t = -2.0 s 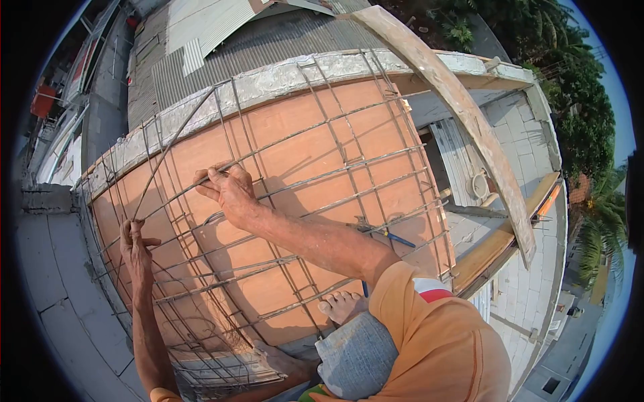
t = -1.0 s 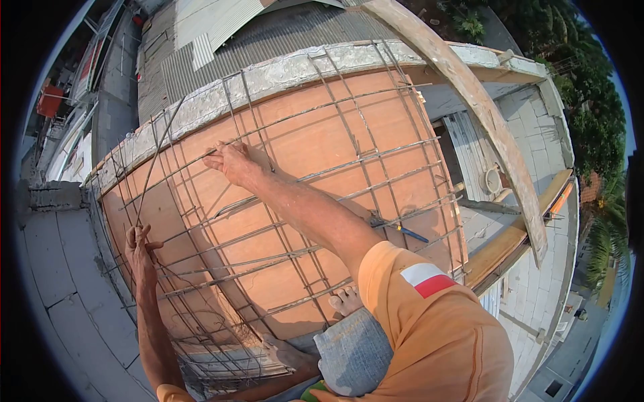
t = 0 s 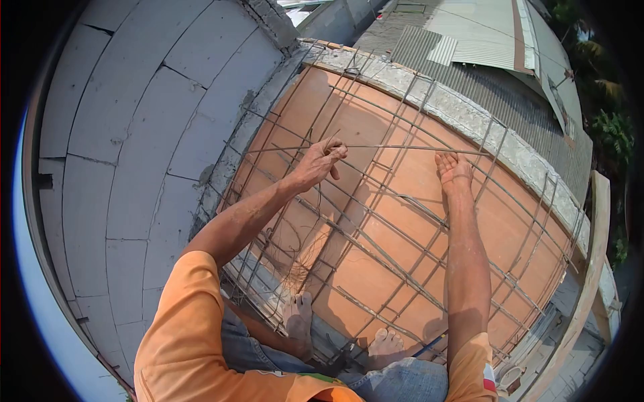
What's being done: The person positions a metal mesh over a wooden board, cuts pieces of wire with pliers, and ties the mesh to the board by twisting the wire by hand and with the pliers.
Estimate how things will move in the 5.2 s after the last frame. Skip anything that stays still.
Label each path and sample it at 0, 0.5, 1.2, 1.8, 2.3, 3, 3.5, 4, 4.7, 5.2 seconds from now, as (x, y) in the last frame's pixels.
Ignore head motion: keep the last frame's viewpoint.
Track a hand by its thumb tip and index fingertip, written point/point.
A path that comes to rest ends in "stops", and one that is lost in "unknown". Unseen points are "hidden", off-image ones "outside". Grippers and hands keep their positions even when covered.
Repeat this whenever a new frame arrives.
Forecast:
short steel rebar rod: (364, 147) (364, 149) (359, 165) (358, 179) (353, 188) (372, 220) stops
thin piece of tie wire: (320, 196) (320, 199) (329, 205) (266, 191) (114, 215) (453, 159) (494, 174) (497, 225) (494, 271) (511, 288)
left hand: (347, 145)/(345, 151) (351, 147)/(349, 151) (367, 164)/(364, 165) (279, 111)/(281, 108) (100, 61)/(100, 40) unknown
right hand: (461, 147)/(448, 149) (455, 147)/(443, 150) (420, 192)/(420, 181) (398, 226)/(397, 219) (393, 222)/(391, 218) (453, 194)/(472, 169) (496, 191)/(492, 179) (491, 250)/(485, 248) (489, 287)/(491, 281) (503, 298)/(504, 296)

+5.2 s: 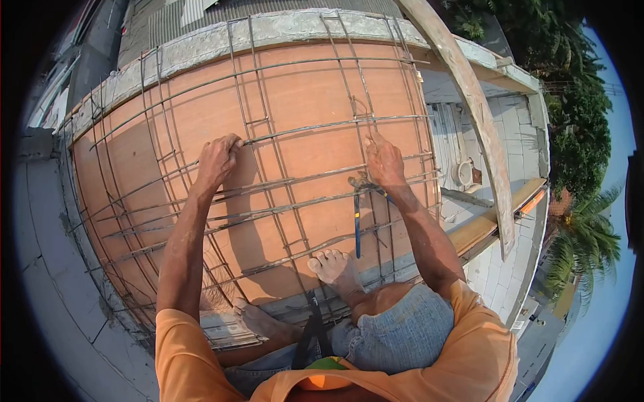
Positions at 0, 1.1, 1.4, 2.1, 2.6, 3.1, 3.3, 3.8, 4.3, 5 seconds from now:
thin piece of tie wire: (369, 126) (360, 139) (366, 136) (353, 127) (391, 124) (354, 93) (318, 79) (301, 90) (278, 112) (294, 112)
left hand: (236, 139)/(237, 140) (181, 159)/(179, 145) (182, 158)/(179, 145) (182, 156)/(179, 142) (186, 157)/(183, 144) (233, 79)/(232, 70) (285, 60)/(297, 71) (273, 80)/(274, 91) (267, 78)/(280, 86) (276, 83)/(287, 94)
right hand: (370, 140)/(371, 137) (356, 158)/(365, 161) (361, 160)/(368, 161) (285, 160)/(294, 155) (382, 142)/(387, 139) (359, 104)/(356, 105) (318, 86)/(312, 93) (309, 125)/(305, 112) (299, 144)/(287, 126) (318, 144)/(311, 123)

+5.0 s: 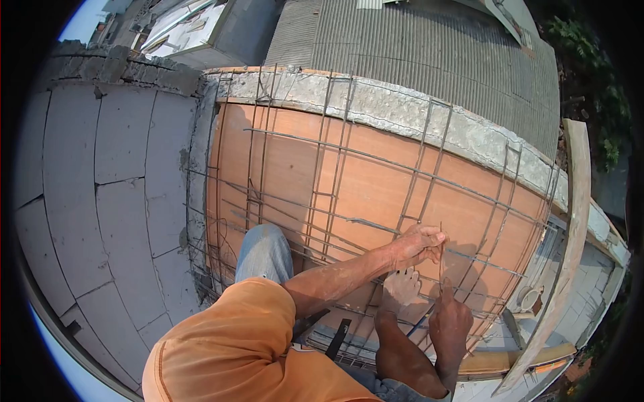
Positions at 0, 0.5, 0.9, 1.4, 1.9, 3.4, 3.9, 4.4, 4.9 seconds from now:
thin piece of tie wire: (441, 263) (435, 255) (435, 243) (430, 207) (436, 201) (429, 189) (425, 188) (447, 215) (456, 222)
left hand: (444, 229)/(446, 241) (443, 216)/(444, 226) (441, 208)/(445, 215) (432, 191)/(433, 197) (402, 154)/(403, 151) (412, 167)/(408, 162) (411, 176)/(416, 157) (413, 174)/(417, 154) (416, 174)/(423, 159)
right hand: (438, 298)/(444, 278) (452, 319)/(458, 327) (448, 309)/(469, 289) (432, 201)/(425, 199) (429, 192)/(432, 190) (420, 174)/(421, 178) (418, 174)/(416, 179) (422, 177)/(428, 175) (451, 220)/(452, 211)

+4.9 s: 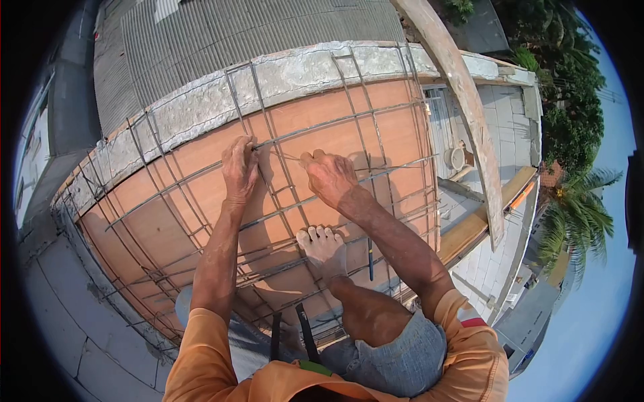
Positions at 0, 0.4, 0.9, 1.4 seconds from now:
long steel rebar rod: (257, 147) (254, 146) (237, 155) (239, 151)
thin piece of tie wire: (322, 166) (323, 166) (306, 184) (277, 151)
right hand: (315, 168)/(310, 159) (389, 175)/(394, 175) (364, 249)/(355, 224) (280, 164)/(266, 154)

